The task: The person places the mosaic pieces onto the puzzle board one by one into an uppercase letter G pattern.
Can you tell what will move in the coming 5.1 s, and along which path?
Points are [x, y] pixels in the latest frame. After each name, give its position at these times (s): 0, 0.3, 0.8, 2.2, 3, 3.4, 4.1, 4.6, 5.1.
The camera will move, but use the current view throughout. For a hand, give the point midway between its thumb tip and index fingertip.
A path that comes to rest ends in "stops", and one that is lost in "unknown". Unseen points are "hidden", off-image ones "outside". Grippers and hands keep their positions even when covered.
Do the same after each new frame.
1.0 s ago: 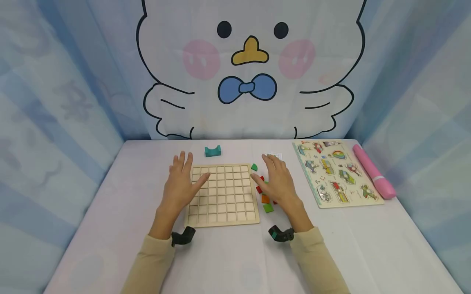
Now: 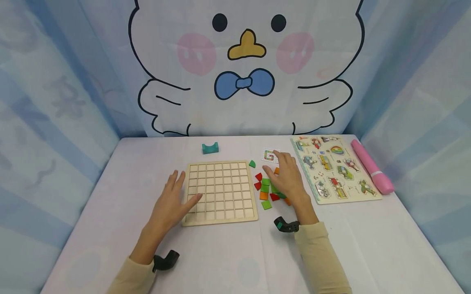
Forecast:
dark green quarter-circle tile: [252, 163] [252, 163] [252, 163] [252, 164] [243, 159] [234, 160] [218, 165] [209, 170] [203, 174]
left hand: [194, 183] [194, 192] [198, 202] [196, 208] stops
right hand: [270, 159] [269, 160] [264, 162] [253, 163] [246, 159] [237, 159] [221, 163] [211, 167] [205, 170]

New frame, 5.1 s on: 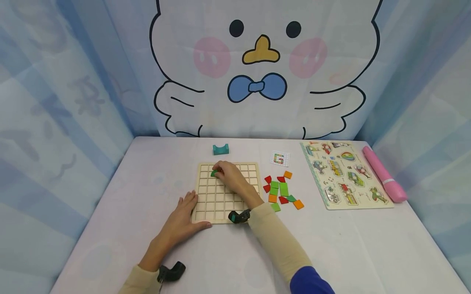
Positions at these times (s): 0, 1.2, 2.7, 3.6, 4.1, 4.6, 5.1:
right hand: [215, 171] [214, 172] [238, 168] [258, 169] [269, 168] [273, 174] [274, 183]

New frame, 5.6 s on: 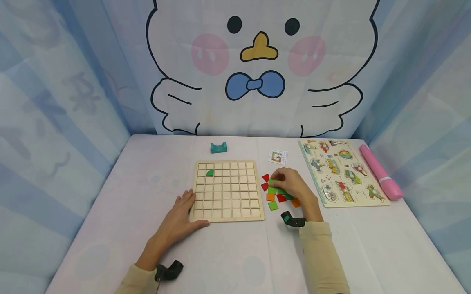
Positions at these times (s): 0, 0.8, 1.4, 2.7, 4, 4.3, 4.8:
light green square tile: [272, 182] [263, 176] [245, 171] [221, 171] stops
right hand: [271, 182] [264, 176] [247, 170] [223, 170] [220, 170] [222, 170] [225, 172]

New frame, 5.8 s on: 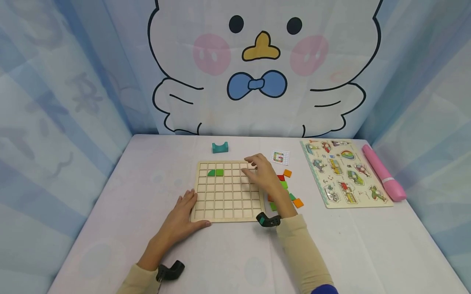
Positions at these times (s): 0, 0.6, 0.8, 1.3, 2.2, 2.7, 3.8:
orange square tile: [288, 173] [288, 173] [288, 173] [288, 173] [287, 172] [286, 171] [260, 163]
right hand: [245, 164] [265, 159] [270, 158] [282, 159] [289, 172] [288, 170] [262, 163]

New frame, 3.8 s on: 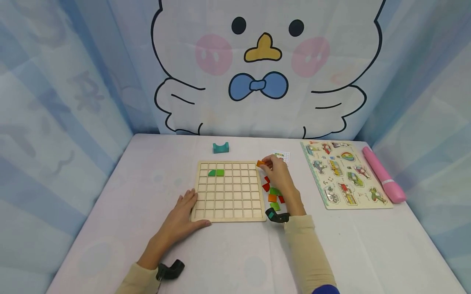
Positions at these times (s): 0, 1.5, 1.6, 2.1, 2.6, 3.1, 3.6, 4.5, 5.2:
orange square tile: [261, 163] [228, 171] stops
right hand: [262, 163] [231, 169] [231, 169] [230, 170] [231, 169] [235, 168] [247, 167] [276, 174] [290, 191]

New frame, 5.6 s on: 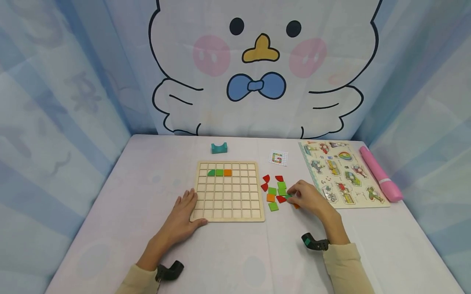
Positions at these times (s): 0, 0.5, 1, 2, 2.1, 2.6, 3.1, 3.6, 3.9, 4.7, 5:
dark green quarter-circle tile: [288, 196] [288, 195] [285, 184] [259, 174] [256, 173] [243, 172] [236, 171] stops
right hand: [288, 196] [289, 195] [285, 186] [260, 175] [257, 173] [245, 171] [238, 170] [237, 172] [237, 172] [238, 170] [243, 169]

